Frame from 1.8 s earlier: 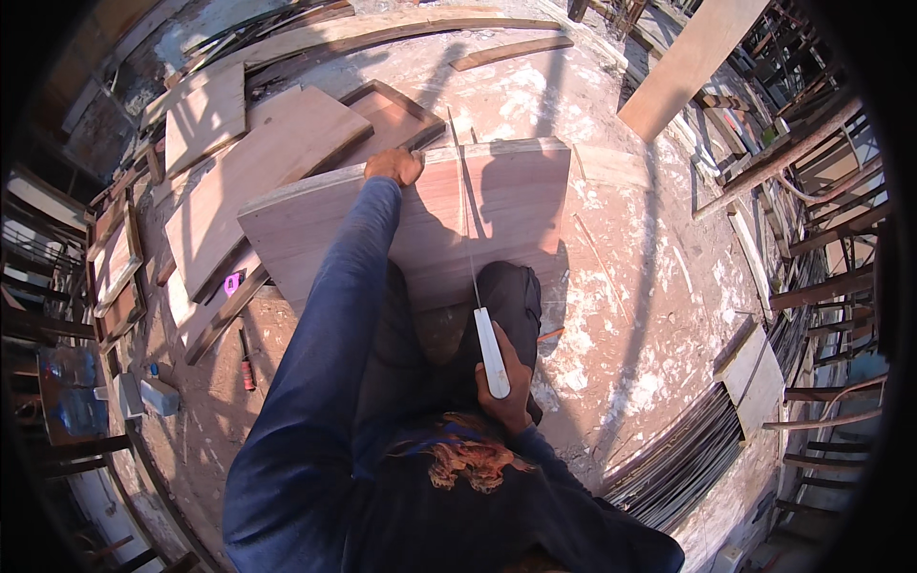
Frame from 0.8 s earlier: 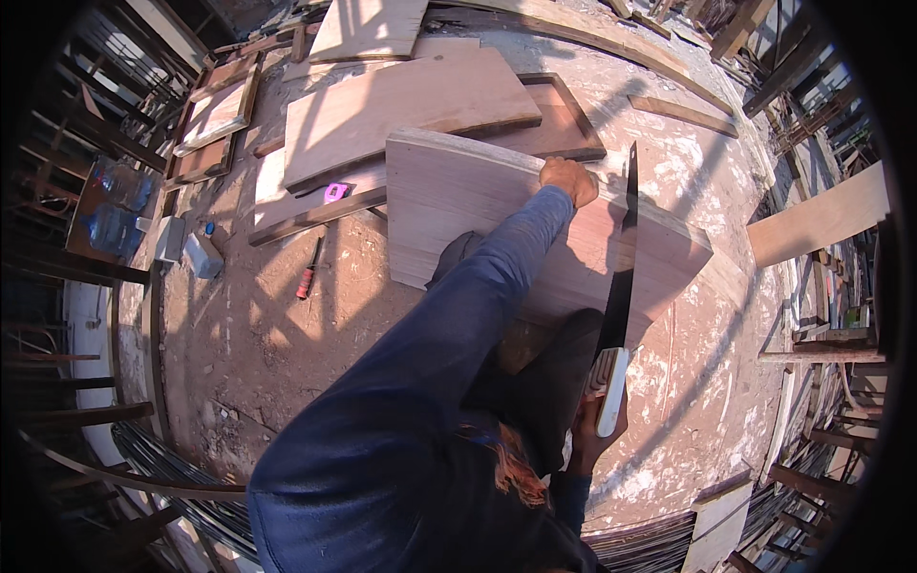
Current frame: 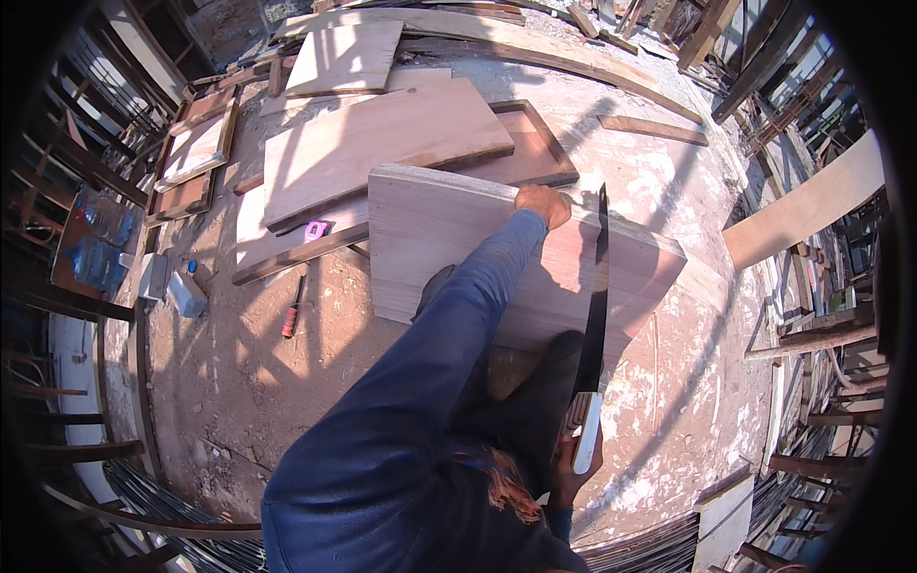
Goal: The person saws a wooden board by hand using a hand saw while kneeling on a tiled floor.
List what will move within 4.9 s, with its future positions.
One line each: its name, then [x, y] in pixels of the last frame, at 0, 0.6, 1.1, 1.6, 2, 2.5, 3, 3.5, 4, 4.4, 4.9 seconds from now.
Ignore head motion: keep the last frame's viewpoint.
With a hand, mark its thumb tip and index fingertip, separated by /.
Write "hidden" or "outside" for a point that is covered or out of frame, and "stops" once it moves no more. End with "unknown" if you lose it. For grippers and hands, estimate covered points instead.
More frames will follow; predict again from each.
hand saw with white handle: [593, 344] [594, 349] [595, 355] [592, 359] [586, 337] [590, 335] [587, 342] [588, 336] [586, 344] [605, 283] [600, 298]
thick pinkish plywood panel: [509, 258] [524, 264] [495, 255] [529, 271] [525, 264] [531, 258] [531, 264] [524, 270] stops
left hand: [562, 207]/[553, 207] [569, 207]/[554, 208] [572, 210]/[558, 206] [570, 202]/[553, 200] [554, 198]/[539, 195] stops
right hand: [576, 425]/[596, 404] [575, 433]/[597, 408] [573, 439]/[596, 421] [569, 445]/[594, 420] [564, 416]/[590, 391] [567, 413]/[593, 386] [565, 416]/[592, 390] [569, 415]/[592, 392] [567, 422]/[592, 397] [584, 363]/[608, 337] [580, 380]/[605, 355]

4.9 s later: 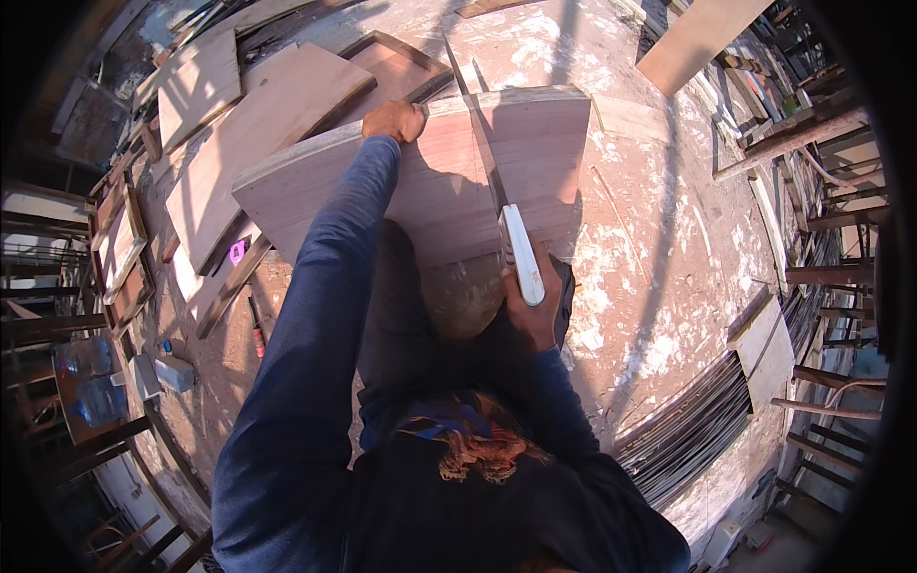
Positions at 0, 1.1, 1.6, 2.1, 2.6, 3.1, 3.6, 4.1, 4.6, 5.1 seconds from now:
hand saw with white handle: [494, 176] [515, 251] [490, 137] [516, 256] [510, 231] [507, 230] [503, 229] [503, 233] [505, 231] [509, 238]
right hand: [515, 268]/[531, 232] [524, 349]/[542, 312] [502, 213]/[515, 174] [530, 349]/[546, 310] [520, 322]/[537, 281] [522, 327]/[539, 288] [513, 313]/[529, 274] [515, 318]/[531, 281] [522, 320]/[538, 283] [521, 323]/[536, 286]

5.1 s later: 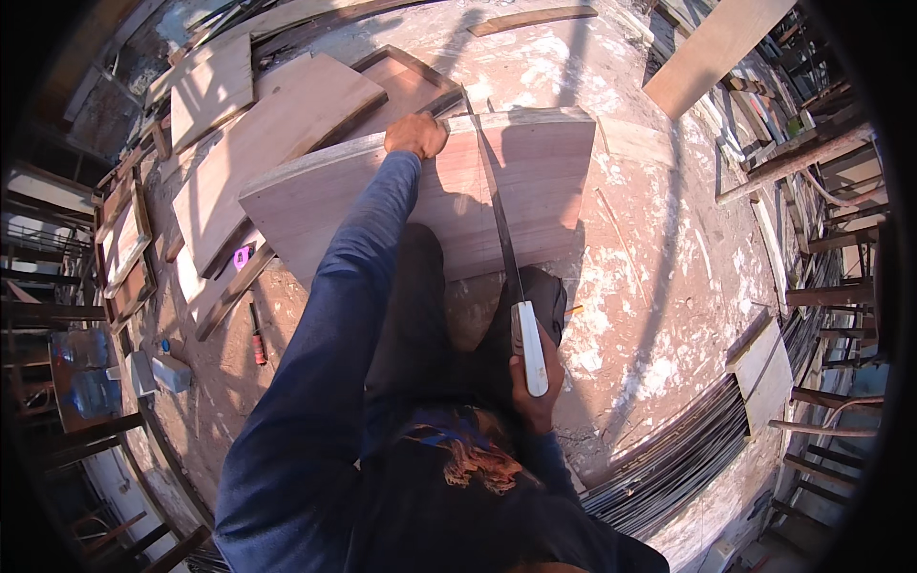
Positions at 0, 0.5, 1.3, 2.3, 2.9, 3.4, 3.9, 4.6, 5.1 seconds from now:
hand saw with white handle: [509, 255] [506, 254] [494, 137] [502, 147] [501, 185] [499, 167] [501, 161] [482, 158] [482, 155]
thick pinkish plywood panel: [430, 198] [432, 199] [437, 198] [435, 195] [436, 194] [427, 198] [450, 175] [478, 178] [520, 176]
left hand: [440, 123]/[426, 126] [439, 122]/[426, 119] [446, 123]/[433, 123] [446, 128]/[433, 126] [432, 124]/[419, 120] [426, 116]/[416, 112] [418, 108]/[405, 105] [455, 113]/[444, 104] [511, 120]/[499, 109]
right hand: [519, 340]/[535, 303] [514, 341]/[533, 303] [503, 228]/[520, 192] [507, 240]/[524, 200] [505, 286]/[529, 242] [498, 261]/[517, 218] [461, 229]/[485, 196] [446, 215]/[473, 190] [479, 199]/[491, 185]

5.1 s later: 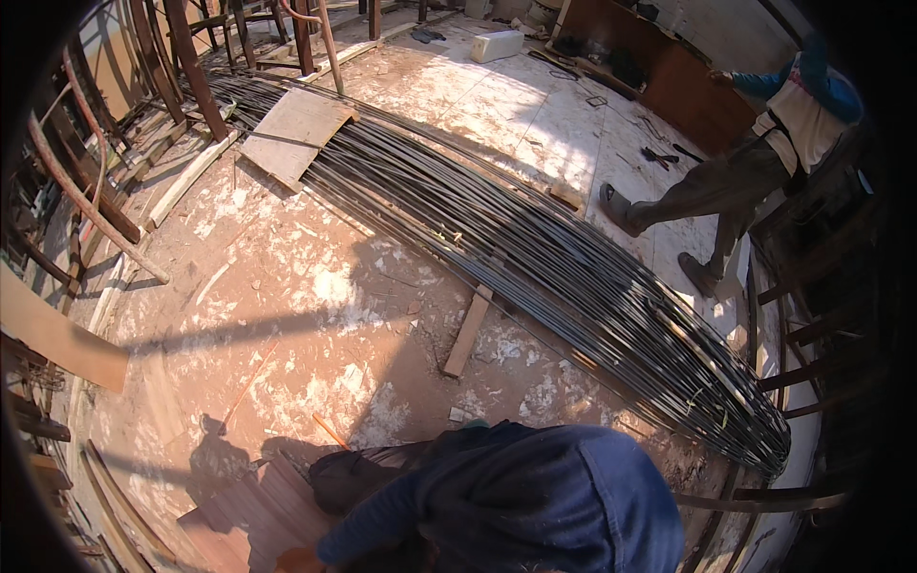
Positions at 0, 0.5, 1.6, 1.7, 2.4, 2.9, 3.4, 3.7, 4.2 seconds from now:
hand saw with white handle: outside outside [264, 519] [261, 525] [263, 548] [266, 540] [247, 502] [243, 519] [243, 503]
thick pinkish plywood panel: [258, 523] [279, 553] outside outside outside outside stops
left hand: [230, 572]/outside outside outside outside outside outside outside outside outside
right hand: outside outside [368, 490]/[339, 482] [360, 493]/[331, 486] [318, 496]/[286, 494] [341, 502]/[333, 492] [348, 477]/[329, 457] [343, 490]/[342, 485] [350, 484]/[345, 473]

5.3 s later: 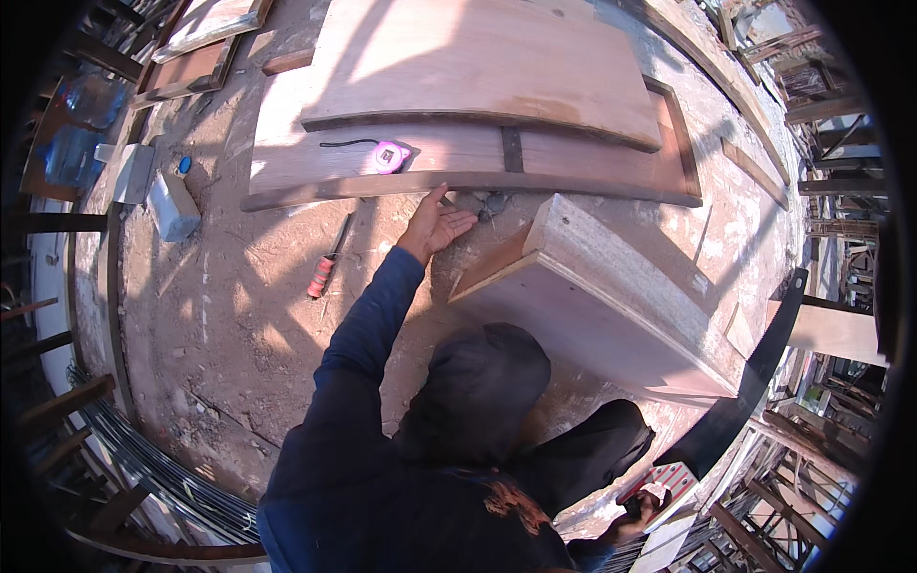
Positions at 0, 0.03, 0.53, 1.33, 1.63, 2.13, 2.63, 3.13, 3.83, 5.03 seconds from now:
hand saw with white handle: [734, 411] [729, 415] [720, 412] [721, 384] [712, 373] [672, 375] [625, 293] [616, 286] [660, 239] [639, 422]
thick pinkish plywood panel: [602, 308] [602, 308] [602, 308] [602, 308] [602, 308] [602, 308] [641, 310] [645, 302] [655, 307] [634, 272]
wide rectangular plywood panel: [480, 64] [480, 64] [494, 63] [488, 23] [468, 38] [497, 41] stops
long wood-framed tray-like panel: [487, 152] [486, 153] [527, 136] [477, 53] [482, 121] [797, 356] stops
left hand: [443, 179]/[458, 204] [446, 180]/[461, 205] [440, 140]/[446, 143] [455, 67]/[470, 65] [438, 166]/[451, 156] [365, 191]/[366, 182] [711, 313]/[715, 264] [697, 291]/[684, 235] [701, 283]/[689, 229] [667, 228]/[657, 175]
right hand: [651, 498]/[654, 490] [651, 498]/[655, 490] [646, 496]/[648, 486] [649, 481]/[649, 478] [654, 467]/[653, 465] [640, 473]/[646, 472] [656, 454]/[687, 435] [662, 439]/[693, 419] [725, 441]/[753, 421] [637, 476]/[655, 476]

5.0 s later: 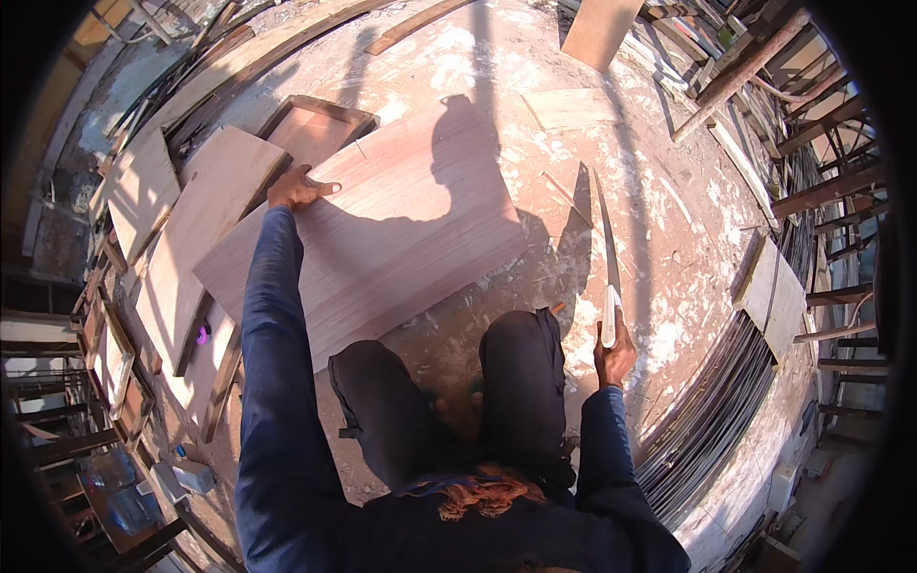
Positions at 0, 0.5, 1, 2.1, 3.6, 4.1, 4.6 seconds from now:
hand saw with white handle: [610, 265] [585, 303] [553, 300] [553, 300] hidden hidden hidden
thick pinkish plywood panel: [375, 229] [388, 238] [374, 208] [374, 208] hidden hidden hidden
hand saw with orange handle: hidden hidden hidden [690, 34] [690, 34] [697, 38] [704, 50]
left hand: [337, 190]/[312, 171] [335, 189]/[312, 167] [364, 342]/[344, 297] [579, 24]/[559, 27] outside outside outside
right hand: [605, 325]/[621, 305] [571, 369]/[579, 342] [593, 448]/[591, 443] [783, 159]/[776, 165] [704, 32]/[704, 38] [677, 40]/[680, 38] [684, 53]/[683, 50]

